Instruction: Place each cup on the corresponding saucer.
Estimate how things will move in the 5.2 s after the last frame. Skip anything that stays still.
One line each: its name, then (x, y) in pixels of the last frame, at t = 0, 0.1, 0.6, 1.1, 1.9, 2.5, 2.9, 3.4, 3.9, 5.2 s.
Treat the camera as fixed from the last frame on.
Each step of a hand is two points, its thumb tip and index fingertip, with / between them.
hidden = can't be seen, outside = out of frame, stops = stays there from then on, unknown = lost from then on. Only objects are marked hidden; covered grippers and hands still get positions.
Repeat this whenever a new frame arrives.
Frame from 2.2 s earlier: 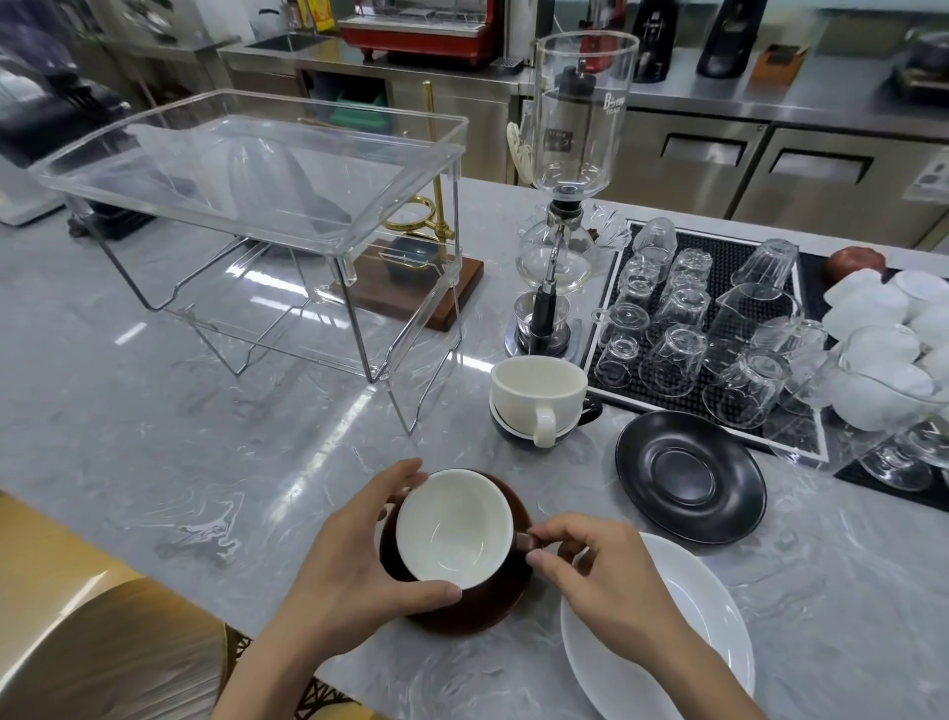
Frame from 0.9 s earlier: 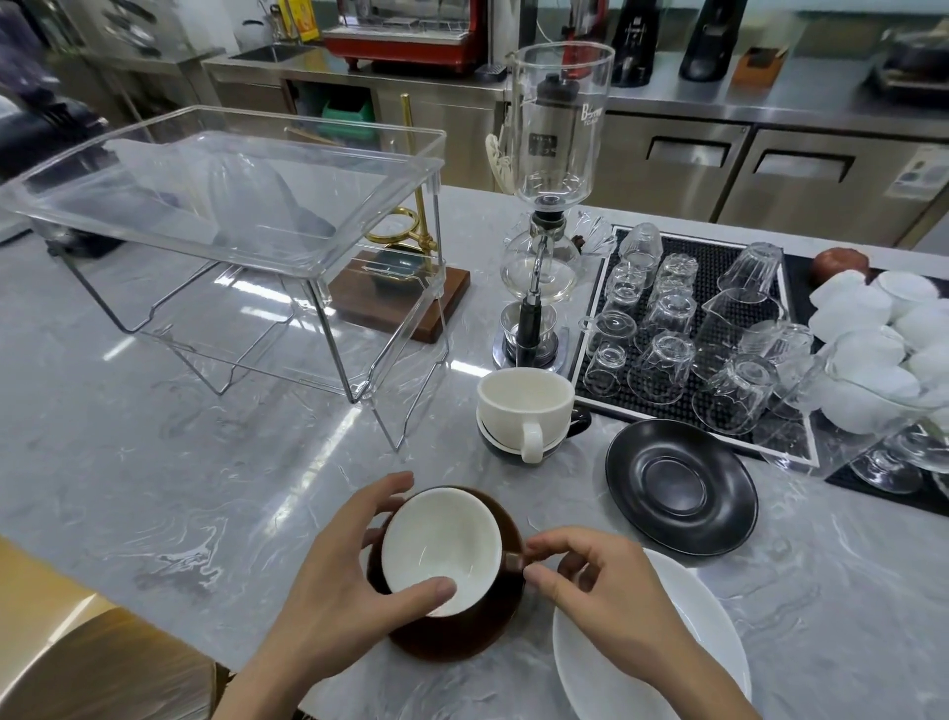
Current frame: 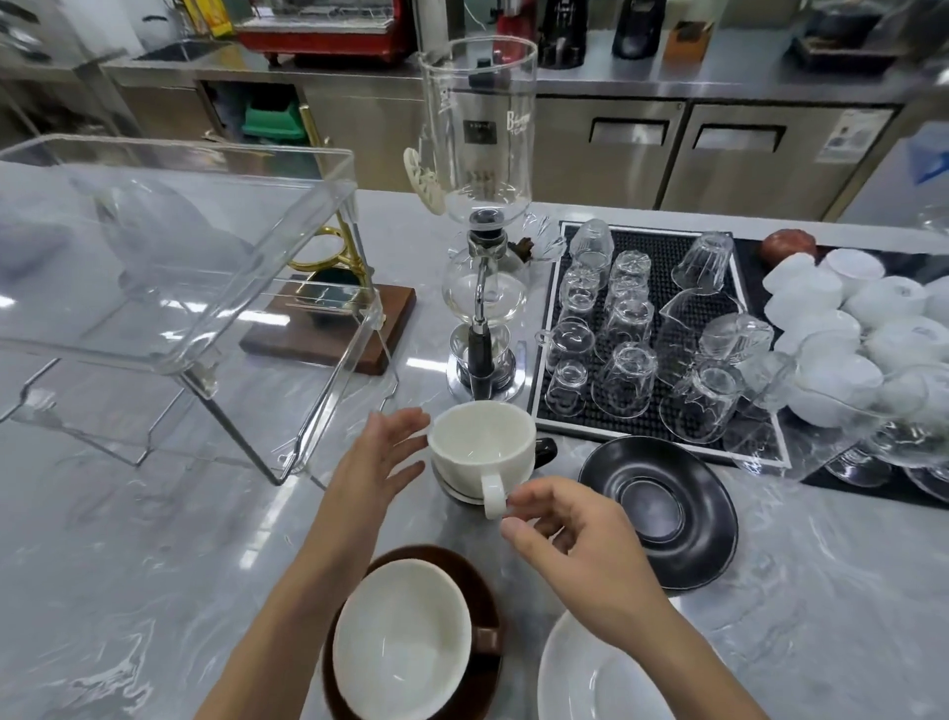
white cup: (482, 447) (482, 447) (480, 446) (484, 445) (518, 458) (571, 518) (622, 593) (633, 645) (637, 677) (640, 684)
left hand: (380, 408)/(426, 412) (373, 399)/(430, 405) (389, 384)/(447, 397) (382, 375)/(444, 388) (405, 404)/(463, 408) (550, 598)/(540, 479) outside/(613, 547) outside/(658, 640) outside/(645, 639) outside/(626, 665)
right hand: (504, 528)/(506, 509) (500, 521)/(499, 502) (492, 503)/(475, 511) (490, 512)/(478, 526) (569, 530)/(549, 558) (671, 621)/(639, 640) (745, 702)/(696, 704) outside outside outside

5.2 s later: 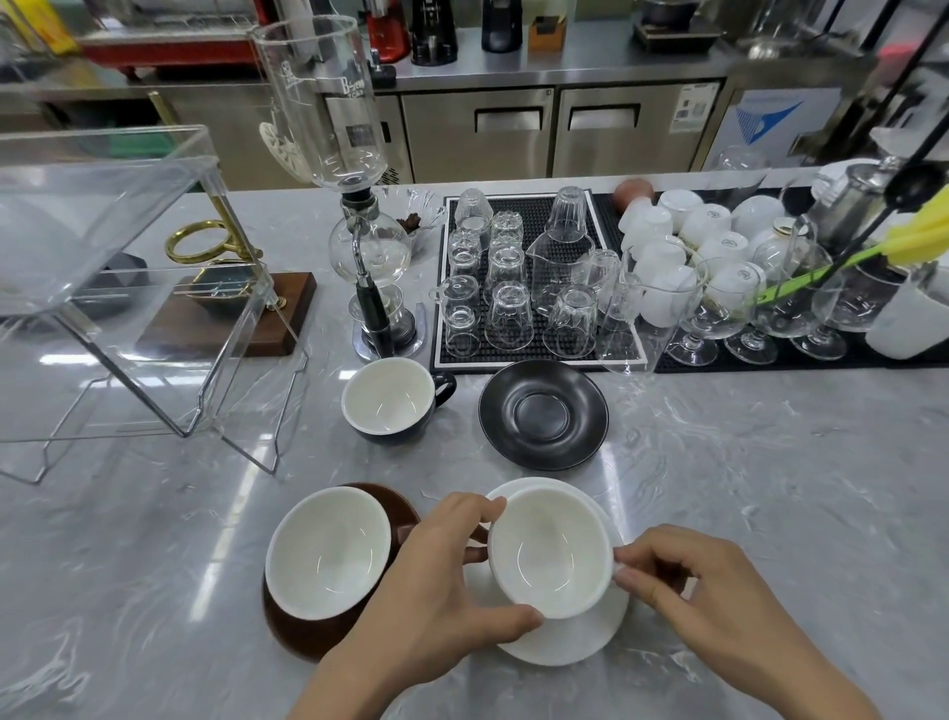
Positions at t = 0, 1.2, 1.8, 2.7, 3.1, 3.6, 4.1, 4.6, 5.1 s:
black cup with white inside: (390, 399) (390, 399) (390, 399) (388, 391) (391, 382) (447, 355) (533, 366) (548, 380) (549, 386)
left hand: (536, 616)/(515, 515) (407, 441)/(365, 370) (402, 436)/(351, 353) (395, 450)/(365, 376) (401, 439)/(376, 359) (440, 421)/(413, 332) (510, 422)/(513, 340) (528, 432)/(547, 361) (535, 433)/(530, 364)
right hand: (616, 580)/(617, 582) (501, 421)/(500, 413) (447, 387)/(441, 370) (446, 383)/(434, 381) (453, 384)/(435, 379) (513, 356)/(496, 345) (590, 378)/(581, 368) (603, 398)/(589, 388) (606, 407)/(597, 401)

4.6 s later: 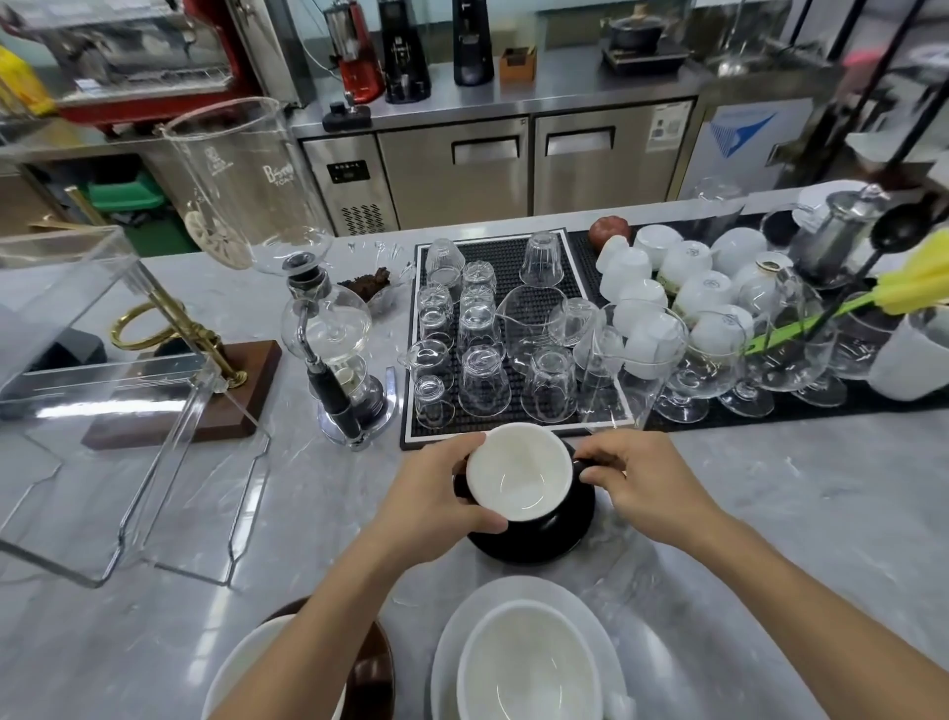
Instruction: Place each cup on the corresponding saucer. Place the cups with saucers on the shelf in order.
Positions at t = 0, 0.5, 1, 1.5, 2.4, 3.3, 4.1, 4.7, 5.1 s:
black cup with white inside: (519, 472) (523, 475) (523, 475) (524, 475) (523, 476) (524, 476) (521, 475) (480, 457) (393, 487)
black saucer: (526, 502) (526, 502) (526, 502) (526, 502) (524, 502) (525, 501) (523, 498) (484, 462) (398, 476)
left hand: (503, 529)/(517, 451) (511, 528)/(504, 442) (508, 523)/(490, 428) (513, 526)/(500, 433) (486, 475)/(465, 484) (488, 474)/(469, 485) (485, 482)/(472, 491) (429, 465)/(423, 459) (326, 504)/(322, 478)
right hand: (586, 477)/(569, 467) (590, 486)/(579, 480) (588, 485)/(577, 477) (584, 484)/(575, 473) (567, 462)/(571, 481) (560, 470)/(570, 487) (556, 473)/(579, 492) (530, 447)/(547, 446) (456, 471)/(475, 451)

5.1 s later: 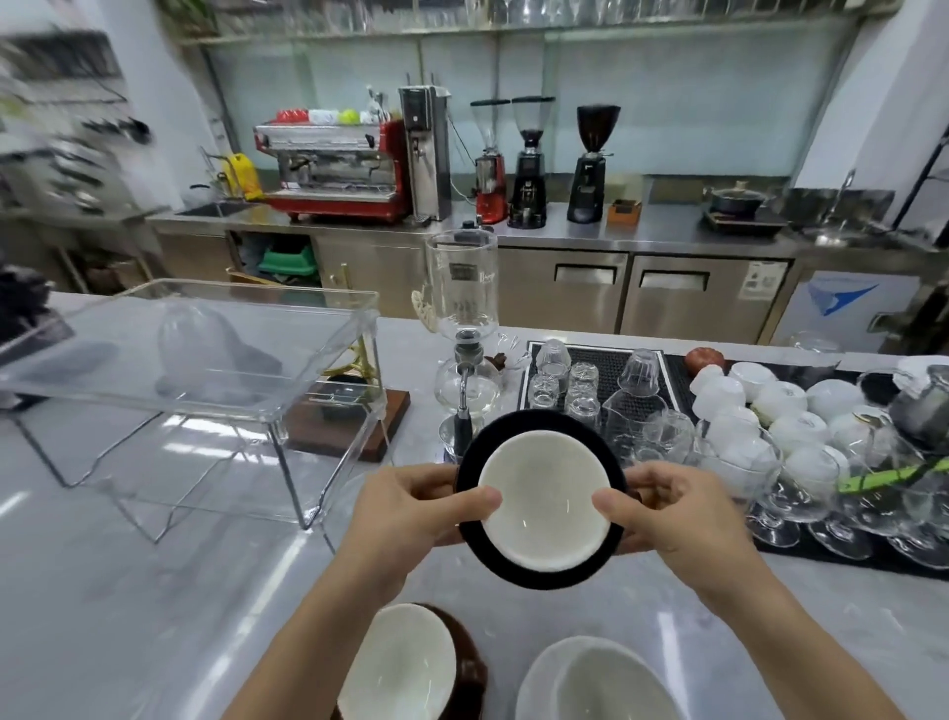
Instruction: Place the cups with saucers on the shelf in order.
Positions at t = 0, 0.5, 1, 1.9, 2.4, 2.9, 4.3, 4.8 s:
black cup with white inside: (544, 500) (428, 551) (237, 595) (73, 268) (192, 298) (205, 309) (206, 319) (206, 319)
black saucer: (540, 499) (433, 535) (266, 560) (103, 304) (207, 336) (219, 349) stops
left hand: (495, 500)/(491, 483) (377, 565)/(381, 518) (181, 613)/(217, 540) (45, 282)/(102, 308) (142, 293)/(174, 336) (173, 306)/(182, 349) (80, 255)/(156, 329) (284, 502)/(287, 530)
right hand: (590, 502)/(603, 493) (492, 552)/(508, 521) (348, 599)/(364, 543) (161, 249)/(230, 284) (256, 277)/(313, 315) (275, 294)/(309, 313) (277, 263)/(300, 294) (365, 486)/(374, 502)

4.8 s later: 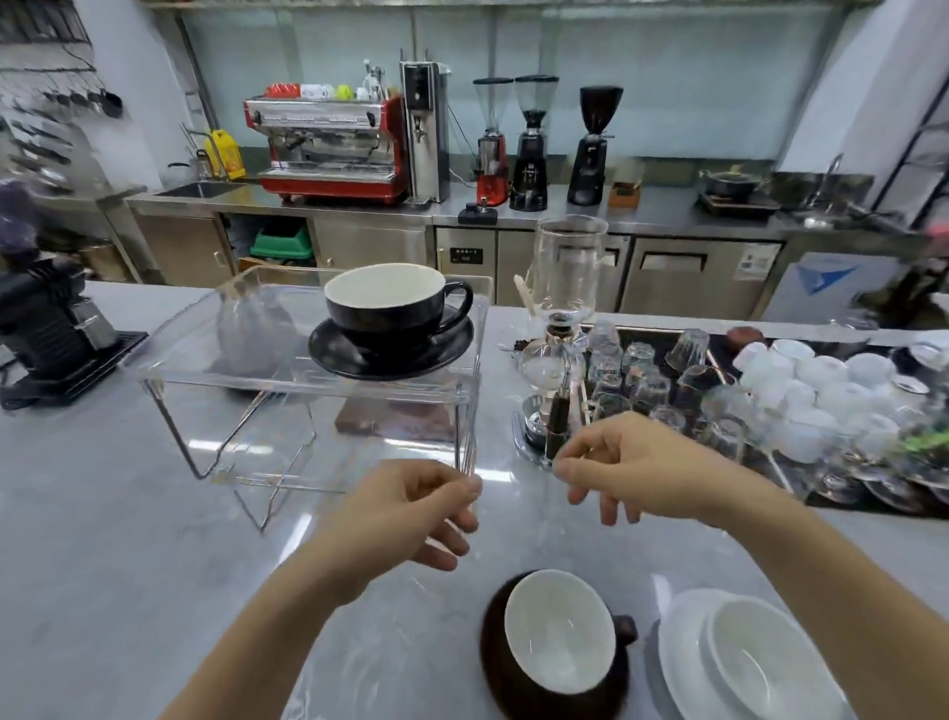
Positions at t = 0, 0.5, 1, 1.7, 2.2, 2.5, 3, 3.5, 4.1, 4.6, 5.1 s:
brown cup with white inside: (559, 632) (559, 632) (569, 626) (565, 626) (554, 637) (519, 639) (367, 615) (20, 550) (64, 150) (209, 217) (256, 256)
brown saucer: (555, 656) (555, 656) (558, 661) (557, 661) (549, 659) (523, 637) (414, 570) (214, 469) (64, 170) (219, 255) (260, 285)
left hand: (474, 481)/(473, 507) (506, 604)/(492, 607) (528, 650)/(499, 643) (525, 652)/(500, 647) (518, 665)/(492, 647) (490, 680)/(465, 629) (382, 668)/(357, 567) (204, 594)/(179, 473) (72, 201)/(78, 188) (190, 218)/(183, 251) (235, 250)/(203, 269)
right hand: (552, 463)/(554, 477) (582, 590)/(579, 577) (588, 631)/(586, 598) (588, 624)/(596, 585) (583, 634)/(583, 593) (555, 628)/(564, 574) (472, 600)/(480, 511) (330, 494)/(347, 378) (199, 142)/(217, 87) (291, 222)/(309, 226) (327, 263)/(337, 272)

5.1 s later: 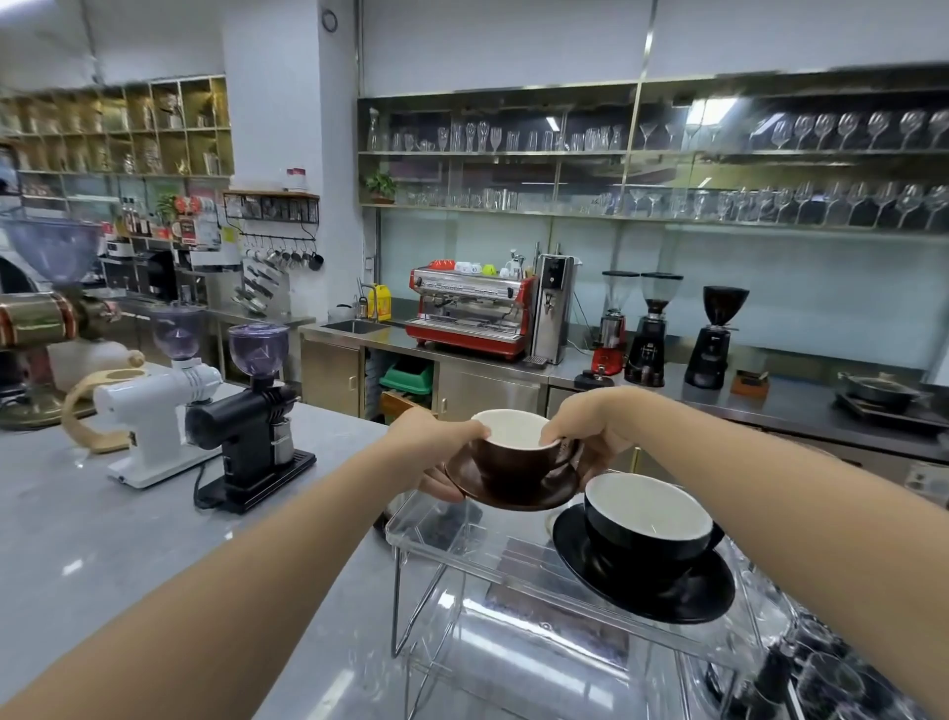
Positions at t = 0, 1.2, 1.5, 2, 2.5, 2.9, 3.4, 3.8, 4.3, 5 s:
brown saucer: (513, 475) (513, 487) (515, 496) (515, 496) (515, 496) (515, 496) hidden hidden hidden hidden
left hand: (487, 434)/(458, 447) (477, 430)/(448, 449) (473, 397)/(450, 435) (626, 400)/(614, 458) (842, 613)/(841, 689) outside outside outside outside outside
right hand: (552, 454)/(551, 460) (540, 441)/(554, 451) (566, 402)/(581, 414) (704, 420)/(700, 423) outside/(917, 669) outside outside outside outside outside

